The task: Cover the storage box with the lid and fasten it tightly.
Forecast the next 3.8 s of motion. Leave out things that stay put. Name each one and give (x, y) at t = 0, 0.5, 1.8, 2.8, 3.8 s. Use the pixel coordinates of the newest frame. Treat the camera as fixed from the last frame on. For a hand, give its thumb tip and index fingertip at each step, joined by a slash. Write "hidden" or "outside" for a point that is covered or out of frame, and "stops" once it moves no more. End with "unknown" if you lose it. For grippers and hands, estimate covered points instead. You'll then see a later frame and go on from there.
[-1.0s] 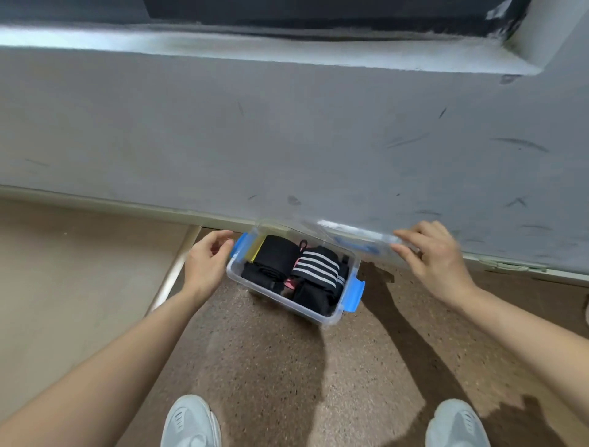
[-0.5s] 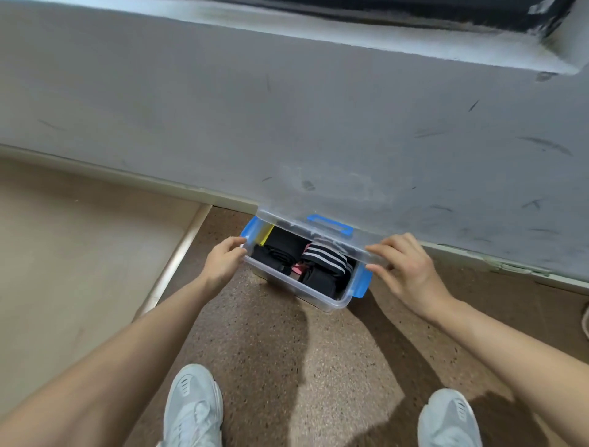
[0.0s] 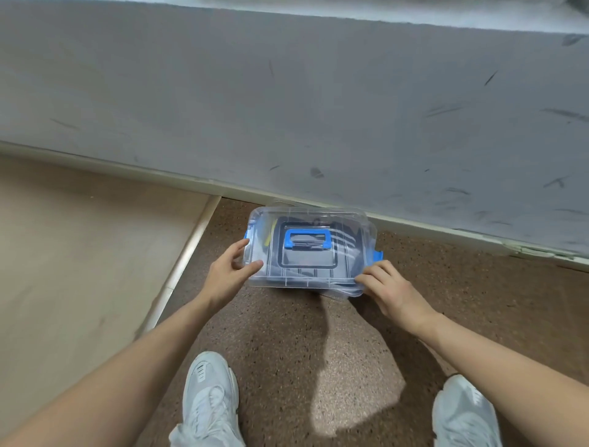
left hand: (260, 261)/(249, 238) (261, 262)/(248, 234) (265, 258)/(235, 238) (341, 288)/(335, 256) (307, 289)/(290, 251)
right hand: (370, 292)/(361, 279) (356, 307)/(355, 279) (374, 266)/(380, 245) (374, 266)/(387, 249) (355, 294)/(350, 258)

